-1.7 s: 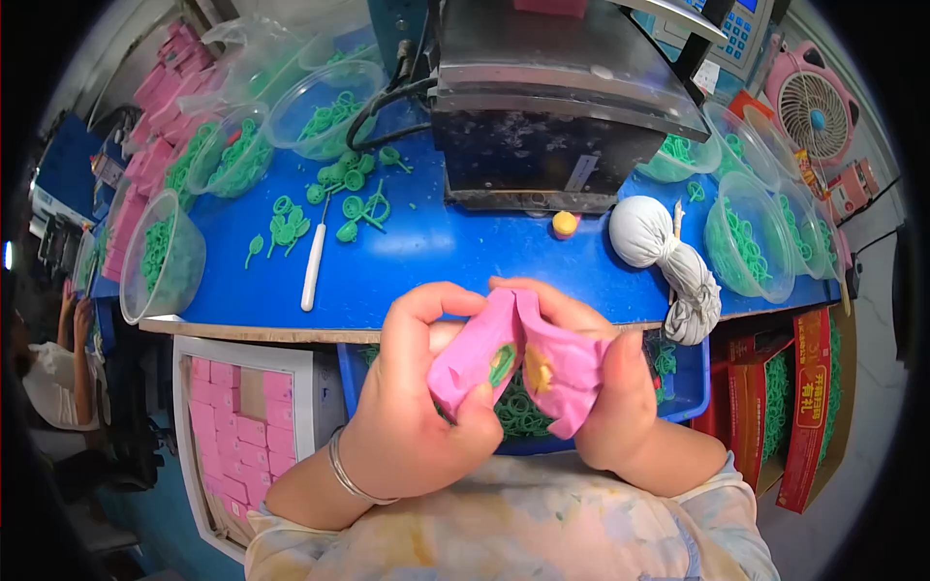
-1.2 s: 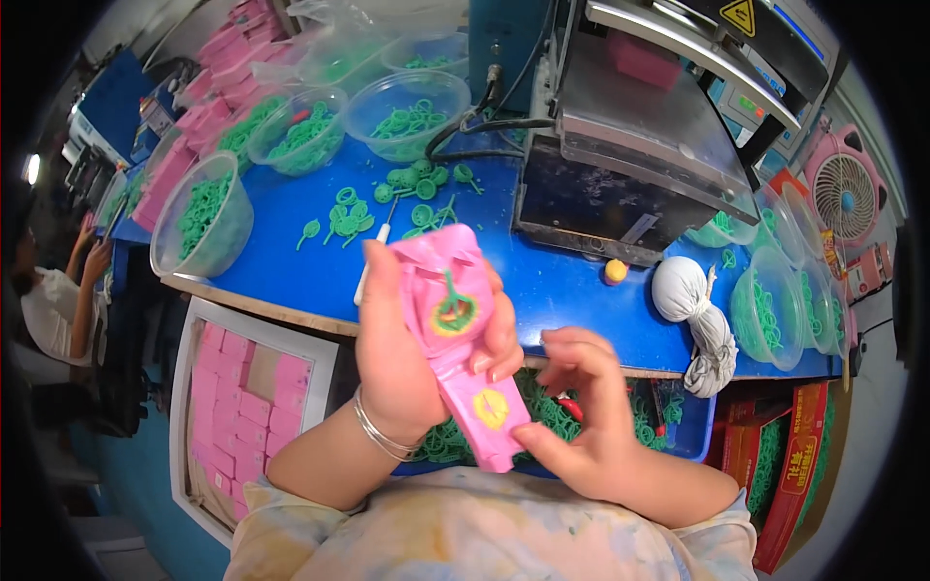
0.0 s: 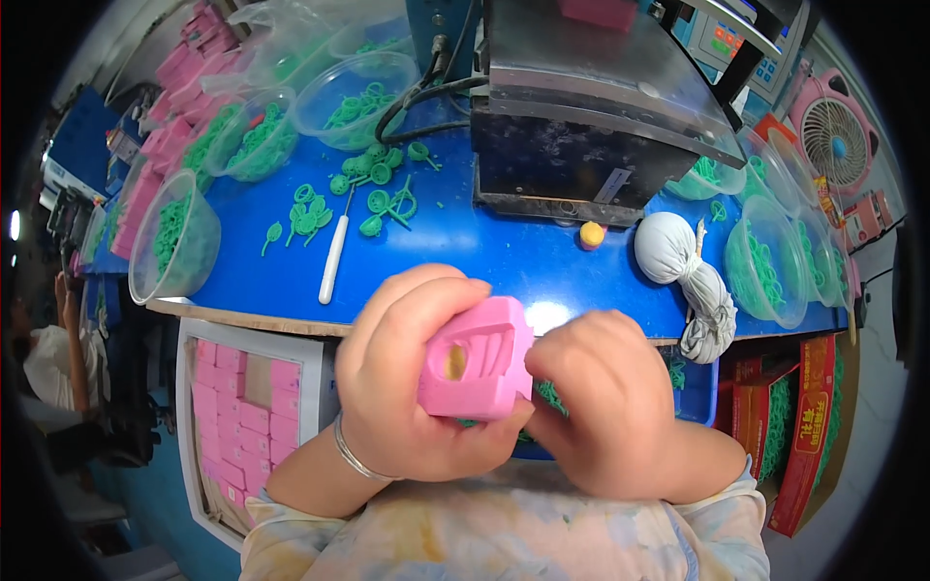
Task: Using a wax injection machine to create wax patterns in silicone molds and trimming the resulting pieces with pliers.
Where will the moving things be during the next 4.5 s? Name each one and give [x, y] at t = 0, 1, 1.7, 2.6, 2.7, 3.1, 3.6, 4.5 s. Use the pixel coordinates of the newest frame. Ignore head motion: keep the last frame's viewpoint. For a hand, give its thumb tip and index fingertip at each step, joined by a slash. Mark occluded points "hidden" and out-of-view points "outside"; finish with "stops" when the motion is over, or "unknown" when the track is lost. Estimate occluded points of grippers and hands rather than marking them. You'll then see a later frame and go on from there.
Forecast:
pink silicone mold: [477, 359] [456, 277] [456, 277] [456, 277] [456, 277] [456, 277] [456, 277] [472, 353]
green wax ring pattern: hidden [525, 358] [505, 355] [506, 361] [513, 365] [526, 359] [539, 355] hidden
left hand: [512, 381]/[460, 273] [519, 388]/[511, 358] [528, 389]/[521, 336] [525, 401]/[532, 371] [531, 400]/[540, 367] [518, 376]/[501, 317] [519, 385]/[508, 339] [452, 357]/[460, 305]
right hand: [524, 401]/[527, 372] [553, 385]/[562, 355] [542, 382]/[551, 372] [547, 362]/[530, 340] [537, 364]/[520, 342] [537, 374]/[534, 351] [556, 374]/[561, 356] [624, 289]/[637, 277]

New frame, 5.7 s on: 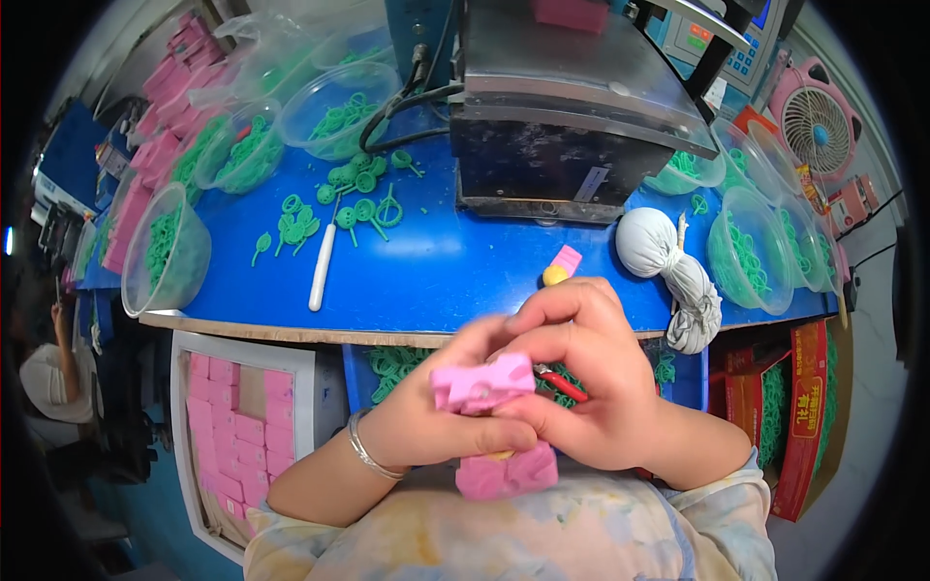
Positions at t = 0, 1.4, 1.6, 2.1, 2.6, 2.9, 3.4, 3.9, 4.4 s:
pink silicone mold: [494, 421] [478, 418] [467, 399] [489, 420] [497, 400] [498, 405] [506, 415] [539, 449] [537, 443]
pink and yellow mold insert: [561, 267] [561, 267] [561, 267] [554, 304] [500, 389] [503, 383] [510, 390] [551, 435] hidden
white cloth powder bag: [664, 261] [515, 369] [642, 249] [670, 266] stops
left hand: [534, 428]/[528, 333] [413, 265]/[517, 305] [395, 283]/[512, 357] [498, 427]/[507, 364] [474, 383]/[486, 337] [480, 383]/[498, 343] [503, 402]/[510, 365] [542, 463]/[534, 423] [537, 433]/[529, 394]
right hand: [504, 411]/[509, 353] [577, 405]/[567, 366] [640, 318]/[642, 266] [560, 323]/[568, 296] [536, 399]/[526, 367] [536, 405]/[530, 385] [492, 434]/[534, 393] [503, 326]/[522, 390] [507, 355]/[547, 378]

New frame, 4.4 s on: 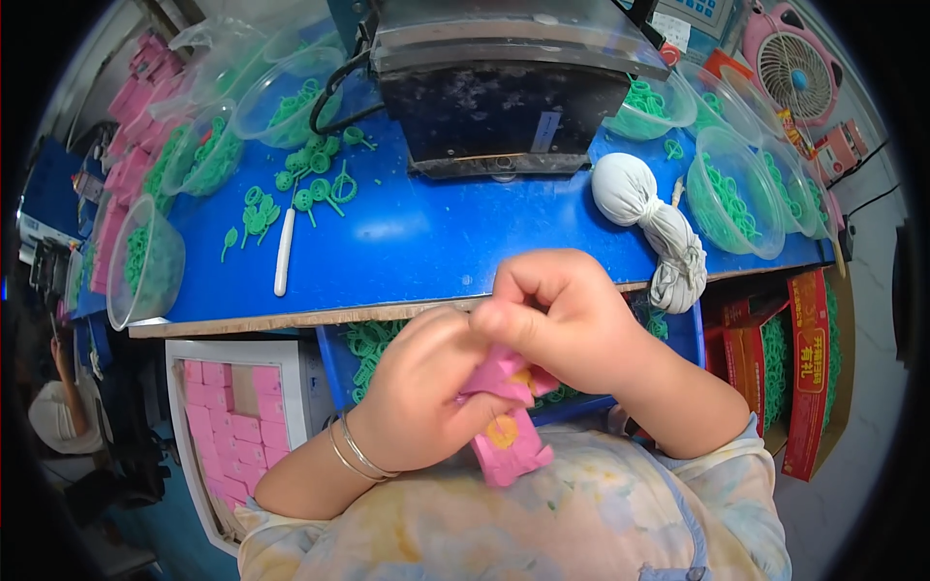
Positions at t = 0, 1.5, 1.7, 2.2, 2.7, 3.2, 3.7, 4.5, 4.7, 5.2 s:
pink silicone mold: [507, 411] [495, 360] [490, 372] [493, 362] [494, 372] [462, 340] [482, 343] [423, 301] [304, 277] [438, 231]
pink silicone mold: outside outside outside outside outside outside outside outside [528, 0] [493, 65]
pink and yellow mold insert: hidden [487, 356] [485, 366] [490, 364] [491, 360] [462, 341] hidden hidden hidden hidden
clear acrylic plate: [511, 22] [511, 22] [511, 22] [511, 22] [511, 22] [511, 22] [511, 22] [512, 22] [520, 139] [539, 298]
left hand: [517, 401]/[502, 359] [466, 364]/[466, 311] [466, 356]/[458, 301] [475, 359]/[472, 309] [479, 354]/[499, 317] [454, 330]/[475, 286] [496, 386]/[485, 299] [387, 354]/[426, 255] [360, 340]/[304, 224] [463, 305]/[415, 146]
right hand: [465, 316]/[518, 341] [507, 370]/[495, 337] [505, 374]/[497, 340] [506, 369]/[491, 333] [500, 367]/[486, 329] [503, 372]/[511, 311] [504, 361]/[531, 320] [634, 50]/[545, 81] [658, 250]/[538, 213] [618, 403]/[550, 324]

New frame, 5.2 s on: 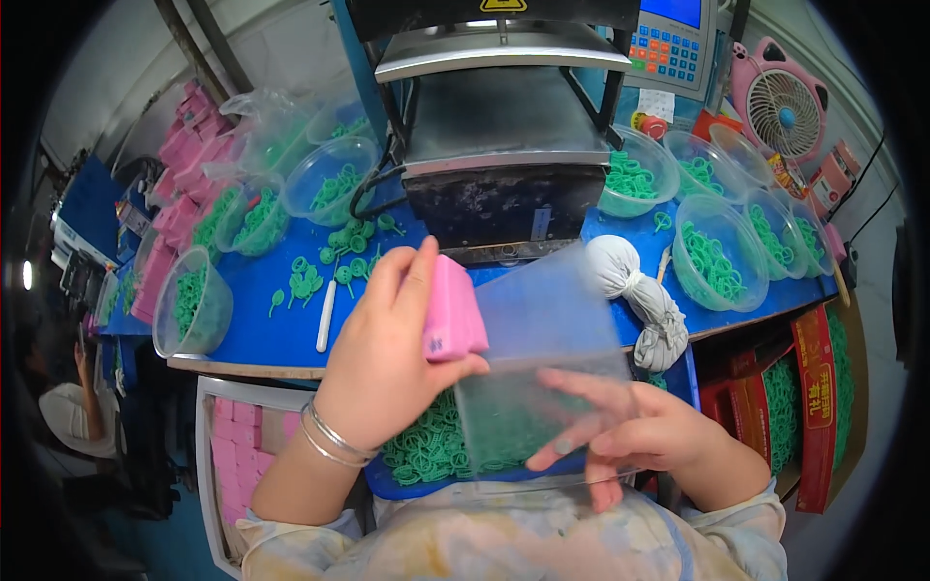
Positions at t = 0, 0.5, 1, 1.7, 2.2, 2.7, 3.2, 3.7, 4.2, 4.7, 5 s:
pink silicone mold: [453, 309] [515, 330] [540, 391] [534, 144] [507, 80] hidden hidden hidden hidden hidden hidden
pink silicone mold: [489, 186] [466, 243] [445, 294] [458, 314] [458, 307] [453, 308] [456, 312] [235, 397] hidden hidden hidden
clear acrylic plate: [535, 363] [508, 359] [535, 372] [535, 270] [508, 131] [506, 149] [506, 149] [499, 143] stops
left hand: [473, 368]/[436, 243] [525, 400]/[507, 313] [512, 430]/[540, 427] [475, 340]/[446, 293] [475, 338]/[438, 275] [470, 341]/[433, 270] [472, 347]/[429, 270] [270, 405]/[208, 378] [280, 423]/[271, 416] [266, 466]/[261, 439] [338, 457]/[329, 400]
right hand: [598, 448]/[546, 385] [547, 460]/[500, 403] [548, 462]/[520, 446] [651, 320]/[548, 249] [607, 148]/[568, 202] [587, 147]/[564, 209] [581, 139]/[558, 199] [613, 117]/[606, 155] [612, 123]/[605, 164] [632, 180]/[623, 236] [486, 460]/[489, 418]

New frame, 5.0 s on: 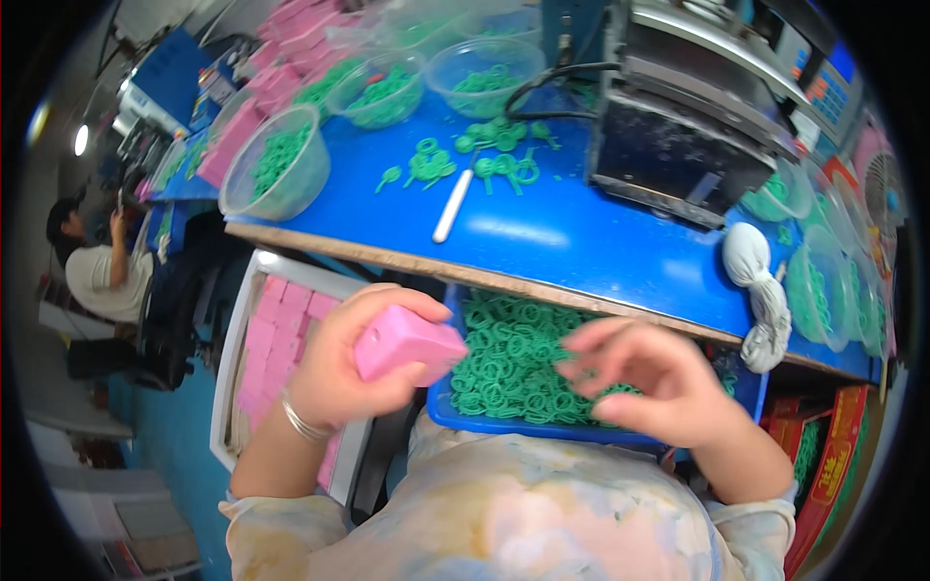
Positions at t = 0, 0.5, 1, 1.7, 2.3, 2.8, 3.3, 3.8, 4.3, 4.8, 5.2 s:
pink silicone mold: [408, 346] [568, 361] [554, 335] [544, 368] [603, 355] [626, 353] [629, 352] [640, 364] [563, 348] [562, 341] [547, 321]
pink and yellow mold insert: hidden [618, 350] [742, 339] [632, 275] [668, 244] stops
green wax ring pattern: hidden hidden hidden hidden hidden hidden hidden [637, 383] [576, 327] [583, 346] [568, 362]
left hand: [420, 369]/[427, 301] [602, 420]/[607, 337] [531, 334]/[523, 309] [494, 374]/[549, 334] [608, 395]/[588, 342] [606, 467]/[603, 305] [610, 383]/[598, 317] [632, 419]/[629, 287] [494, 241]/[596, 284] [484, 242]/[585, 268] [597, 378]/[540, 262]
right hand: [598, 407]/[611, 362] [591, 351]/[601, 372] [713, 306]/[689, 364] [623, 295]/[635, 276] [616, 337]/[615, 346] [644, 336]/[608, 348] [666, 379]/[635, 346] [715, 317]/[648, 339] [606, 350]/[618, 299] [604, 340]/[624, 296] [565, 381]/[577, 361]

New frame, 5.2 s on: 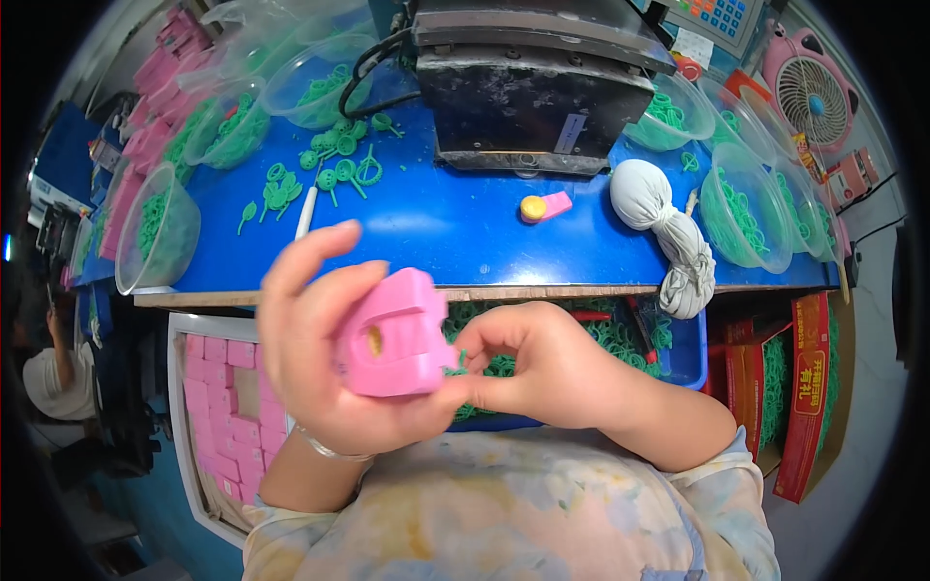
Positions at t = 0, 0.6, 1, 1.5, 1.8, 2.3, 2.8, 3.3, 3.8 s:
pink silicone mold: [395, 337] [456, 411] [445, 426] [432, 433] [436, 436] [437, 434] [431, 404] [442, 395] [467, 455]
green wax ring pattern: [458, 363] [478, 336] [461, 337] [453, 359] [459, 365] [462, 361] [468, 361] [506, 352] hidden
red-handled cutting pliers: [589, 317] [554, 334] [556, 336] [559, 362] [557, 362] [558, 363] [548, 347] [538, 342] [538, 342]
left hand: [476, 383]/[370, 273] [466, 365]/[468, 341] [439, 353]/[450, 347] [433, 364]/[440, 360] [443, 380]/[446, 369] [443, 374]/[446, 365] [448, 376]/[452, 366] [453, 375]/[467, 344] [451, 494]/[505, 438]
right hand: [459, 384]/[469, 359] [560, 365]/[575, 346] [577, 365]/[589, 357] [578, 384]/[588, 400] [574, 383]/[586, 400] [573, 383]/[587, 399] [554, 368]/[572, 350] [539, 368]/[552, 343] [791, 118]/[791, 128]

